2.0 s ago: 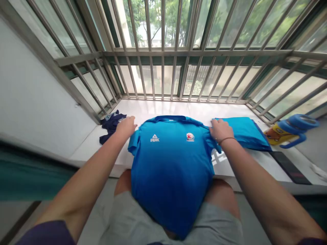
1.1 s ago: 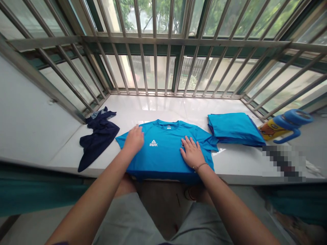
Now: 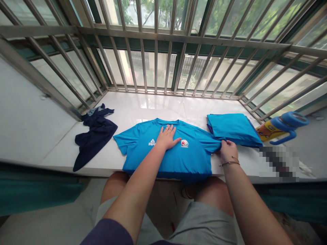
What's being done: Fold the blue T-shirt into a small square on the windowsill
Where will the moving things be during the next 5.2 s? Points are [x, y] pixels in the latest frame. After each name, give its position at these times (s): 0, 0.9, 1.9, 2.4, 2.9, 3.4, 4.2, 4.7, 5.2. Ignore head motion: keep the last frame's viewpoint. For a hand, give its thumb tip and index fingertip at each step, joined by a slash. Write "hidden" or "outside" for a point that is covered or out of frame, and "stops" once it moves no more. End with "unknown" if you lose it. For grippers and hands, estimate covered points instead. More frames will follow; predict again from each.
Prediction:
left hand: [181, 138]/[176, 128] [180, 140]/[179, 134] [180, 140]/[179, 134] [179, 140]/[179, 134] [154, 143]/[155, 138] [125, 132]/[123, 135] [142, 153]/[142, 149] [128, 151]/[132, 150] [140, 131]/[145, 131]

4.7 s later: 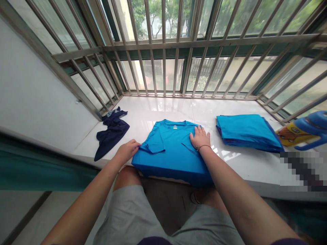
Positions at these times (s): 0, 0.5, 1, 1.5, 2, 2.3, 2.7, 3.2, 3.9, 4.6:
blue T-shirt with white logos: [173, 153] [173, 151] [173, 152] [173, 153] [172, 152] [172, 151] [173, 151] [174, 149] [175, 146] [174, 153]
left hand: [138, 147]/[141, 147] [149, 130]/[153, 130] [148, 133]/[148, 126] [143, 156]/[143, 157] [158, 135]/[162, 130] [151, 122]/[148, 117] [157, 124]/[153, 124] [154, 120]/[152, 122] [147, 121]/[144, 123] [159, 134]/[159, 130]

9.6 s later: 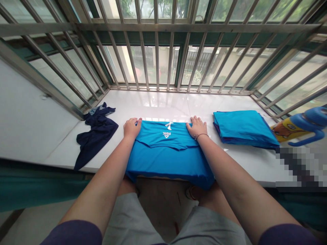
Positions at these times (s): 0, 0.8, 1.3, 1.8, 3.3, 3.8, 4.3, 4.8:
left hand: [140, 119]/[141, 123] [138, 121]/[139, 119] [140, 124]/[142, 124] [134, 120]/[135, 114] [139, 122]/[141, 124] stops

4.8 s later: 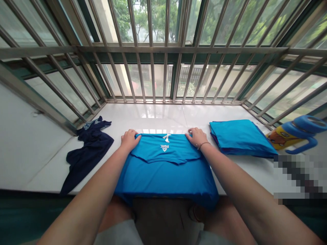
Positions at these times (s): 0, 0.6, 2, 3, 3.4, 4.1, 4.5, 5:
blue T-shirt with white logos: [166, 165] [168, 158] [168, 163] [170, 163] [170, 164] [169, 165] stops
left hand: [139, 135]/[138, 135] [138, 119]/[138, 118] [127, 178]/[133, 168] [128, 179]/[133, 169] [129, 176]/[130, 165] [131, 177]/[134, 175] [132, 189]/[135, 180] [121, 190]/[126, 187]
right hand: [186, 134]/[188, 131] [194, 118]/[194, 117] [211, 171]/[206, 166] [209, 171]/[205, 166] [208, 172]/[204, 164] [211, 176]/[205, 173] [210, 178]/[205, 171] [212, 193]/[206, 185]

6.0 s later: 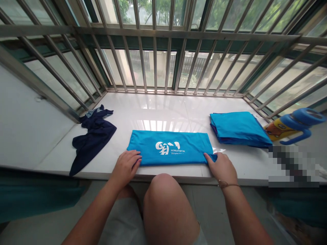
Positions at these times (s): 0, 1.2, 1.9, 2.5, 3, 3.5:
blue T-shirt with white logos: [171, 148] [157, 143] [152, 148] [152, 147] [151, 148] [154, 148]
left hand: [138, 159]/[141, 157] [136, 156]/[138, 154] [130, 142]/[130, 138] [132, 137]/[134, 135] [141, 145]/[143, 141] [138, 144]/[140, 141]
right hand: [206, 153]/[213, 155] [145, 144]/[142, 143] [131, 158]/[130, 159] [128, 172]/[130, 171] [158, 132]/[160, 132] [165, 146]/[174, 145]

